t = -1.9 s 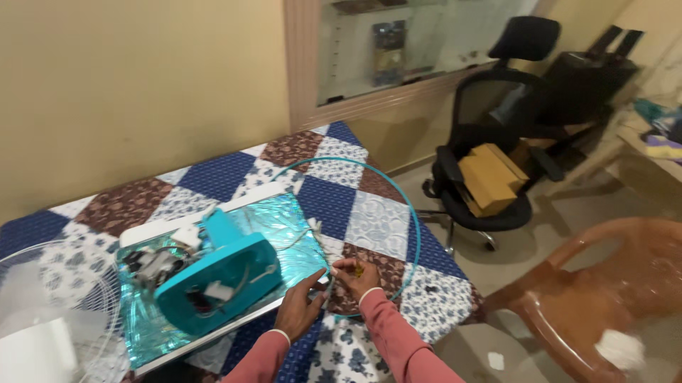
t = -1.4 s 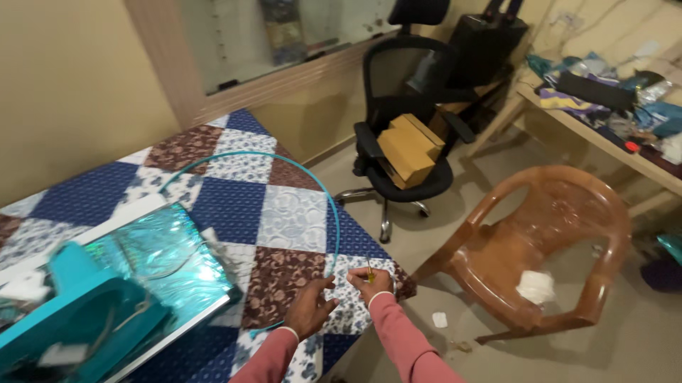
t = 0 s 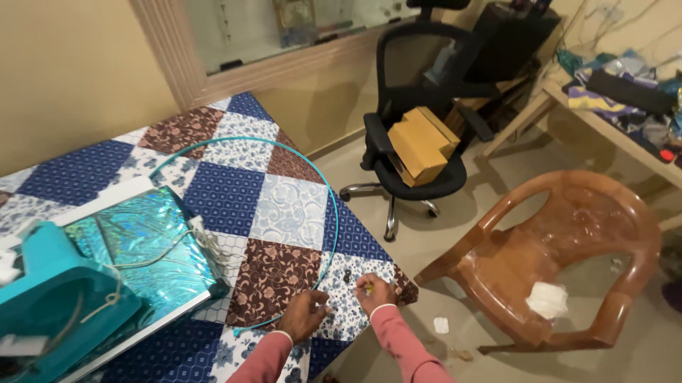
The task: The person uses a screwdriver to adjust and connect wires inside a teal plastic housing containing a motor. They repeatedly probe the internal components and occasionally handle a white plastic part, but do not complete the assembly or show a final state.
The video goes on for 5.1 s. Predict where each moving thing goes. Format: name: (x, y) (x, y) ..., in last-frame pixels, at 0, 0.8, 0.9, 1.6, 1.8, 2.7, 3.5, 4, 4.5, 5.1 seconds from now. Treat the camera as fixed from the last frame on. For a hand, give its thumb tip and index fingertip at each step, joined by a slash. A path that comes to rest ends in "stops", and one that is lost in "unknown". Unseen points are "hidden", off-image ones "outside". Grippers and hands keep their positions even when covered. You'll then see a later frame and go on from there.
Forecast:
teal plastic fan base housing: (55, 303) (55, 303) (55, 303) (55, 303) (55, 303) (45, 303) (61, 293) (80, 294) (68, 300) (68, 298)
yellow-handled screwdriver: (369, 286) (239, 284) (218, 294) (147, 294) (115, 299) (96, 329) hidden hidden (138, 279) (107, 283)
small white cylindrical capacitor: (21, 346) (21, 346) (21, 346) (21, 346) (21, 346) (74, 331) (86, 326) (79, 306) (99, 304) (62, 317)
left hand: (329, 309)/(324, 298) (195, 317)/(190, 292) (168, 332)/(165, 306) outside outside outside (6, 379)/outside (14, 372)/(25, 356) outside/(13, 370) outside/(15, 365)
right hand: (355, 290)/(358, 282) (215, 299)/(214, 288) (194, 309)/(192, 295) (135, 313)/(136, 294) (101, 316)/(104, 301) (62, 340)/(83, 319) (86, 326)/(97, 315) (83, 309)/(90, 288) (108, 296)/(119, 278) (65, 309)/(86, 301)

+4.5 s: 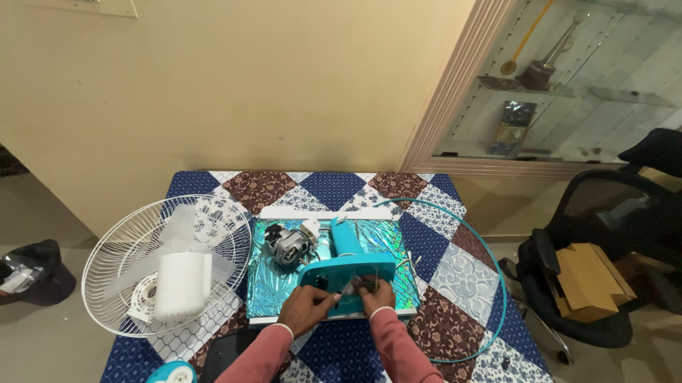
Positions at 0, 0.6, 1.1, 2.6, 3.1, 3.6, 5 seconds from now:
small white cylindrical capacitor: (350, 287) (343, 285) (338, 300) (351, 290) (367, 296) (356, 291) (349, 289)
left hand: (339, 298)/(332, 305) (330, 316)/(336, 303) (346, 309)/(326, 307) (357, 297)/(344, 299) (351, 310)/(346, 308) (340, 312)/(338, 308) (311, 300)/(311, 299)
right hand: (358, 285)/(363, 276) (351, 282)/(351, 282) (348, 297)/(347, 288) (363, 293)/(361, 285) (367, 298)/(373, 287) (359, 296)/(362, 279) (362, 291)/(371, 275)

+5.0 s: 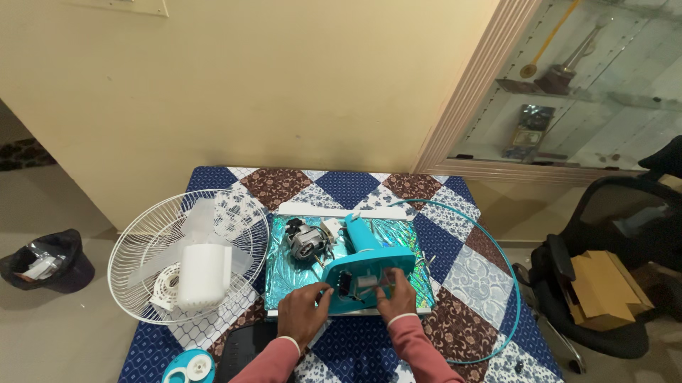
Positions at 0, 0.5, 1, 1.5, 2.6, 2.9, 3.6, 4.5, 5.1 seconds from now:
teal plastic fan base housing: (368, 273) (368, 273) (365, 270) (364, 270) (373, 254) (376, 255) (375, 260) stops
yellow-handled screwdriver: (384, 283) (363, 282) (366, 290) (352, 287) (363, 274) stops
small white cylindrical capacitor: (368, 282) (374, 276) (382, 268) stops
left hand: (329, 293)/(328, 292) (340, 279)/(331, 257) (327, 268)/(334, 249) (321, 270)/(328, 251) (328, 252)/(332, 236) (343, 261)/(339, 246) (346, 264)/(346, 253) (345, 264)/(345, 256) (346, 263)/(349, 250)
right hand: (377, 287)/(387, 271) (363, 286)/(362, 279) (361, 294)/(362, 281) (352, 291)/(355, 285) (365, 278)/(365, 280) (366, 272)/(365, 271) (367, 274)/(368, 279) stops

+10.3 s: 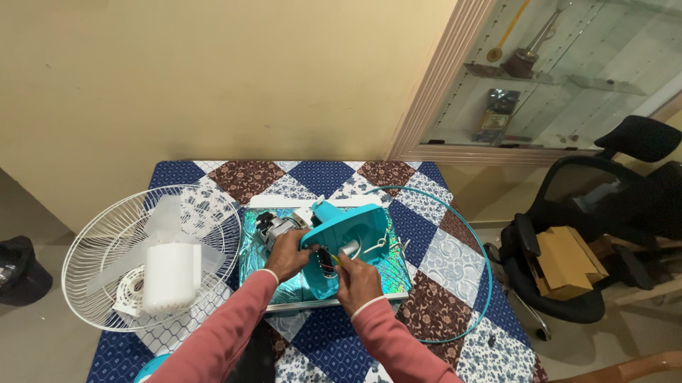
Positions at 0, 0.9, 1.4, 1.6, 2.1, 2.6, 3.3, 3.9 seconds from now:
right hand: (338, 267)/(339, 255) (346, 270)/(335, 249) (341, 259)/(340, 250) (341, 258)/(343, 252) (338, 263)/(340, 261) (342, 265)/(334, 251) (336, 265)/(327, 271) (341, 261)/(335, 270)

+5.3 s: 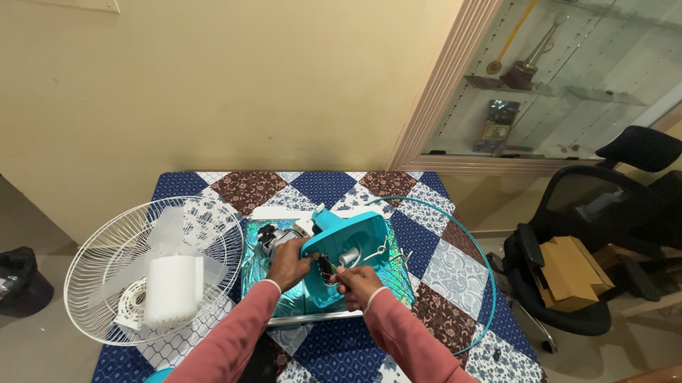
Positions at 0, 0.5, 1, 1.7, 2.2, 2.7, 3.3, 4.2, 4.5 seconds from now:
yellow-handled screwdriver: (335, 267) (338, 263) (334, 260) (337, 262) (336, 280) (339, 256) (333, 257) (335, 250) (338, 246)
right hand: (339, 267)/(335, 282) (339, 271)/(343, 269) (339, 276)/(338, 264) (340, 271)/(341, 267) (332, 283)/(334, 273) (326, 259)/(332, 263) (338, 246)/(330, 251) (324, 247)/(333, 254) (324, 250)/(329, 248)

